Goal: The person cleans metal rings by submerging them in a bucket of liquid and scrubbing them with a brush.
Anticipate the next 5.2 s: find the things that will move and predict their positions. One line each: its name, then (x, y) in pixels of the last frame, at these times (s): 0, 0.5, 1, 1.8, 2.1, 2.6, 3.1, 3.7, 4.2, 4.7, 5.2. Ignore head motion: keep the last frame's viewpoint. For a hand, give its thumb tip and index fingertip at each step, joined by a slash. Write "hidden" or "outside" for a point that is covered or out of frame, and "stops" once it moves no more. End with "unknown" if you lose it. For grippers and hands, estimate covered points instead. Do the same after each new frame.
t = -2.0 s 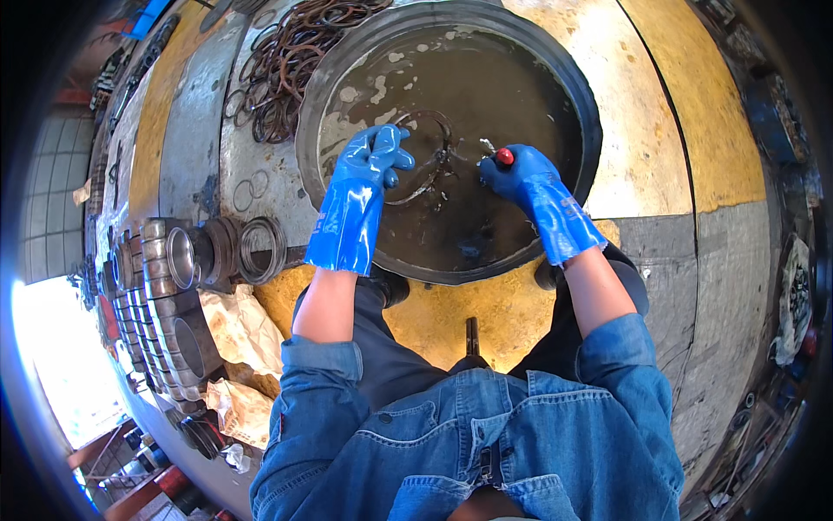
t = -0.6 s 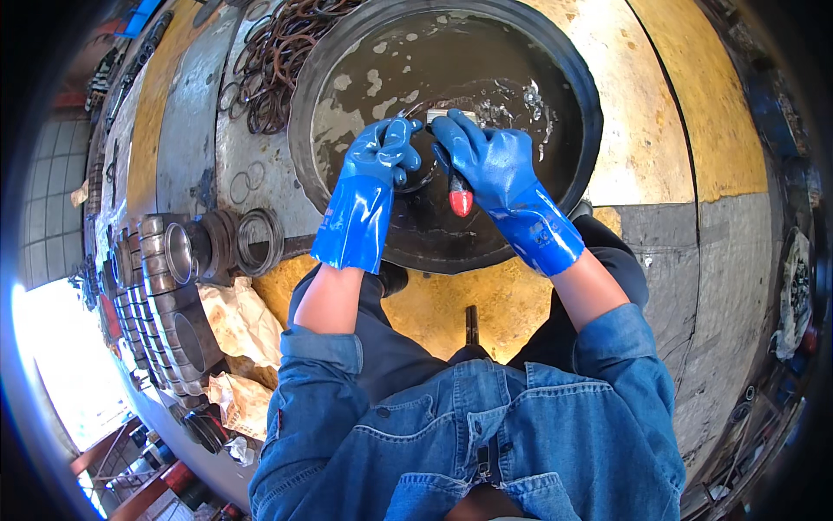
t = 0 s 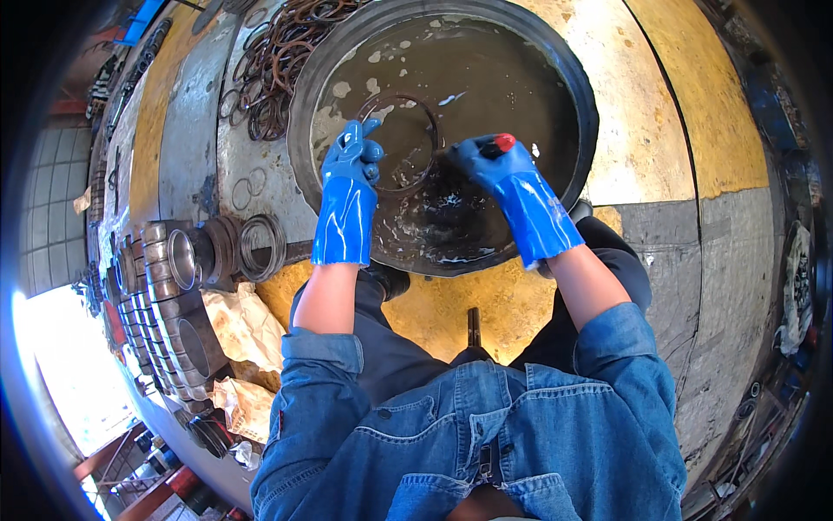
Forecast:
black brush with red-tipped handle: (476, 151) (454, 128) (470, 140) (460, 158) (466, 161) (471, 157) (460, 145) (442, 170) (478, 147) (502, 124) (458, 160)
rusty brown metal ring: (397, 143) (411, 162) (407, 150) (403, 136) (402, 122) (432, 161) (406, 151) (422, 133) (411, 150) (432, 153) (432, 160)
left hand: (355, 128)/(372, 127) (380, 140)/(399, 145) (375, 130)/(387, 131) (362, 123)/(377, 119) (319, 128)/(349, 109) (427, 167)/(422, 139) (385, 128)/(388, 131) (382, 127)/(389, 124) (399, 138)/(397, 134) (420, 169)/(425, 148) (391, 145)/(378, 124)
right hand: (460, 150)/(465, 160) (434, 125)/(430, 120) (455, 138)/(452, 136) (445, 153)/(448, 161) (449, 142)/(447, 155) (470, 160)/(466, 150) (451, 142)/(445, 132) (428, 158)/(422, 165) (476, 140)/(490, 151) (484, 120)/(490, 126) (439, 168)/(445, 175)

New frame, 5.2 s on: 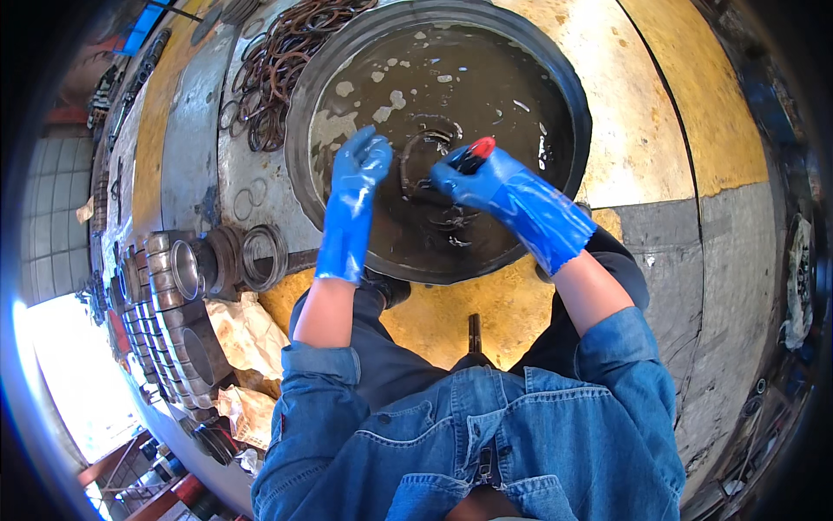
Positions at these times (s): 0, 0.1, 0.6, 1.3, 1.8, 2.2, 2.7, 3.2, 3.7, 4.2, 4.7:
black brush with red-tipped handle: (458, 167) (454, 180) (480, 142) (454, 132) (451, 183) (481, 152) (479, 146) (483, 162) (456, 165) (463, 146) (472, 162)
rusty brown metal ring: (432, 167) (431, 170) (429, 176) (418, 170) (401, 157) (402, 161) (411, 156) (399, 149) (407, 156) (408, 162) (406, 155)
left hand: (392, 152)/(379, 131) (394, 150)/(387, 141) (404, 153)/(409, 146) (382, 144)/(389, 137) (371, 143)/(376, 131) (368, 142)/(376, 133) (380, 145)/(388, 132) (363, 140)/(368, 128) (378, 143)/(387, 130) stops
right hand: (439, 174)/(445, 181) (427, 186)/(433, 193) (482, 145)/(490, 151) (441, 131)/(440, 121) (442, 176)/(441, 191) (470, 154)/(476, 155) (465, 147)/(471, 155) (466, 161)/(472, 174) (448, 169)/(449, 164) (447, 148)/(444, 133) (457, 160)/(461, 170)

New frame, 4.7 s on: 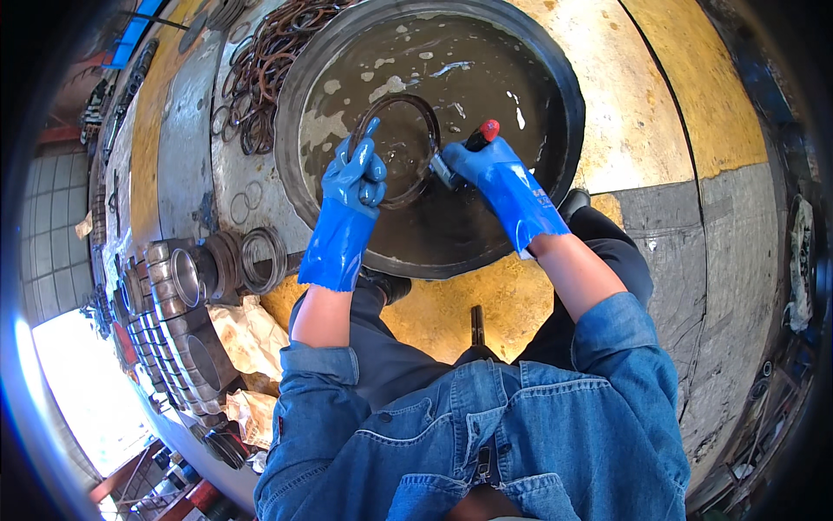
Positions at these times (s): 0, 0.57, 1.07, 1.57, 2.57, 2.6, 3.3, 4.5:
black brush with red-tipped handle: (463, 152) (462, 156) (451, 157) (445, 123) (451, 132) (442, 138) (466, 123) (460, 161)
rusty brown metal ring: (394, 150) (392, 125) (423, 155) (403, 146) (404, 166) (406, 166) (396, 152) (396, 148)
left hand: (365, 142)/(372, 126) (331, 136)/(342, 114) (414, 168)/(412, 141) (396, 155)/(388, 137) (373, 147)/(375, 138) (376, 147)/(377, 138) (363, 142)/(370, 128) (372, 141)/(375, 126)
right hand: (448, 152)/(452, 161) (439, 143)/(437, 152) (451, 153)/(449, 136) (429, 124)/(427, 120) (433, 138)/(429, 128) (422, 145)/(417, 130) (452, 124)/(454, 127) (443, 162)/(447, 172)

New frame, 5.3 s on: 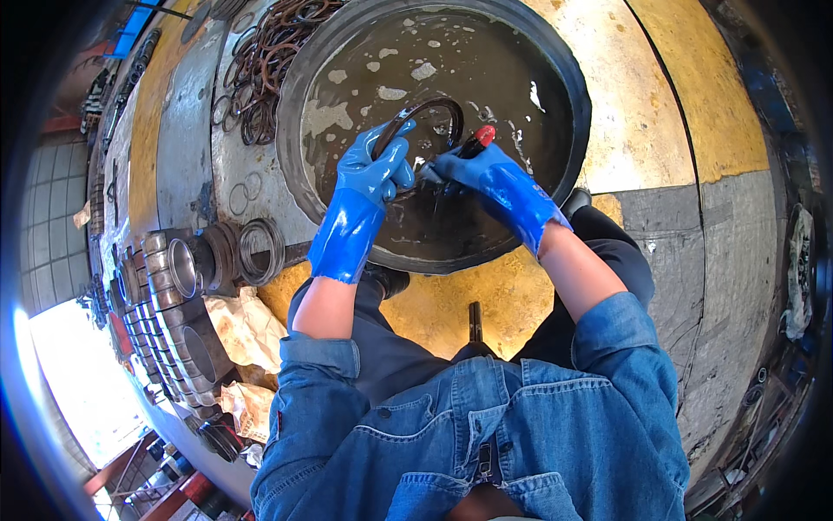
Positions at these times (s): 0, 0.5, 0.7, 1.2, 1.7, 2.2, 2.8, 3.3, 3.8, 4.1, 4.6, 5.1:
black brush with red-tipped handle: (456, 158) (470, 139) (453, 166) (463, 154) (465, 150) (438, 140) (470, 148) (463, 119) (471, 126) (456, 167) (474, 129) (457, 163)
rusty brown metal ring: (416, 146) (421, 144) (421, 146) (395, 119) (416, 147) (408, 166) (383, 151) (419, 167) (399, 152) (394, 144) (393, 147) (397, 139)
left hand: (403, 143)/(405, 129) (403, 141)/(404, 126) (399, 141)/(402, 127) (338, 129)/(349, 109) (410, 160)/(410, 137) (380, 141)/(383, 134) (358, 133)/(360, 125) (392, 145)/(397, 137) (369, 136)/(378, 124) (369, 133)/(374, 120) (364, 133)/(369, 123) (373, 135)/(377, 118)
right hand: (439, 162)/(441, 165) (453, 144)/(457, 144) (431, 168)/(432, 168) (444, 141)/(448, 154) (463, 150)/(462, 139) (426, 137)/(421, 121) (464, 138)/(478, 149) (450, 122)/(449, 118) (460, 121)/(462, 128) (446, 159)/(449, 173) (463, 125)/(459, 122) (446, 159)/(452, 170)

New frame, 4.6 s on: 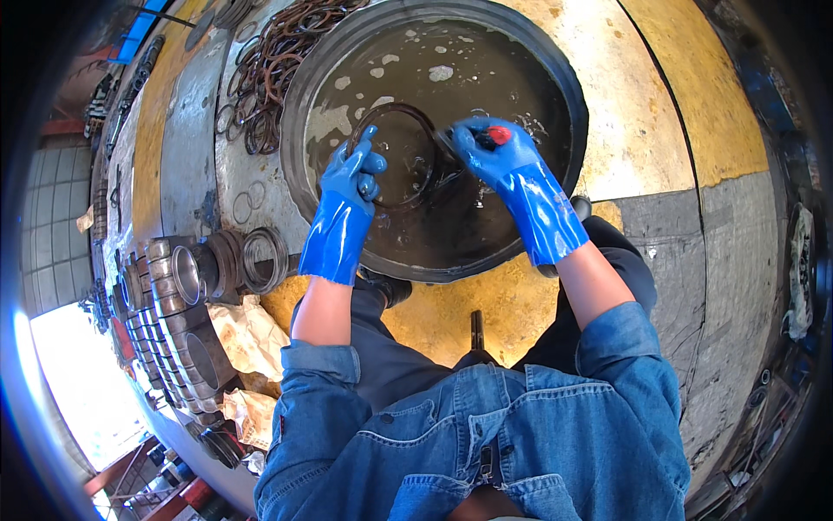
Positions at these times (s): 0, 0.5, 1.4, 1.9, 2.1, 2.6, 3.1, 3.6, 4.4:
black brush with red-tipped handle: (474, 139) (457, 173) (462, 161) (461, 127) (468, 123) (456, 178) (460, 146) (439, 177) (434, 182)
rusty brown metal ring: (394, 158) (399, 150) (429, 159) (395, 164) (402, 157) (392, 148) (412, 154) (417, 154) (391, 147)
left hand: (366, 143)/(372, 133) (375, 145)/(379, 129) (415, 166)/(409, 134) (372, 145)/(378, 138) (373, 145)/(381, 133) (374, 143)/(376, 129) (398, 150)/(401, 136) (398, 154)/(401, 138) (364, 141)/(370, 129)
right hand: (463, 136)/(460, 133) (447, 169)/(453, 180) (461, 166)/(463, 153) (447, 129)/(444, 119) (451, 124)/(448, 118) (454, 177)/(454, 179) (450, 150)/(451, 150) (430, 176)/(431, 175) (428, 180)/(432, 185)

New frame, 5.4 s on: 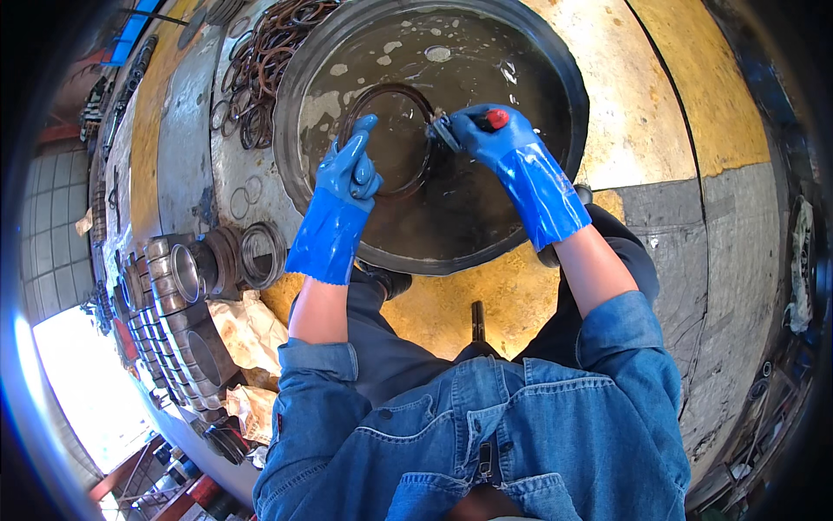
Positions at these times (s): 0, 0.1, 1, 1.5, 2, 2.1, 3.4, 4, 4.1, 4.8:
black brush with red-tipped handle: (469, 125) (463, 138) (450, 147) (493, 118) (474, 110) (488, 97) (539, 78) (531, 83) (534, 83) (492, 108)
rusty brown metal ring: (388, 139) (389, 135) (395, 138) (357, 127) (406, 139) (422, 143) hidden hidden hidden hidden
left hand: (361, 137)/(373, 122) (360, 136)/(371, 120) (350, 120)/(387, 113) (403, 150)/(394, 143) (430, 187)/(425, 186) (437, 196)/(433, 197) (416, 141)/(400, 121) (431, 149)/(429, 139) (425, 146)/(421, 136) (391, 160)/(393, 155)
right hand: (456, 126)/(454, 129) (451, 138)/(450, 145) (441, 148)/(440, 142) (475, 121)/(470, 116) (470, 111)/(461, 94) (472, 98)/(468, 79) (528, 64)/(524, 62) (518, 59)/(512, 65) (521, 59)/(514, 66) (484, 100)/(481, 111)

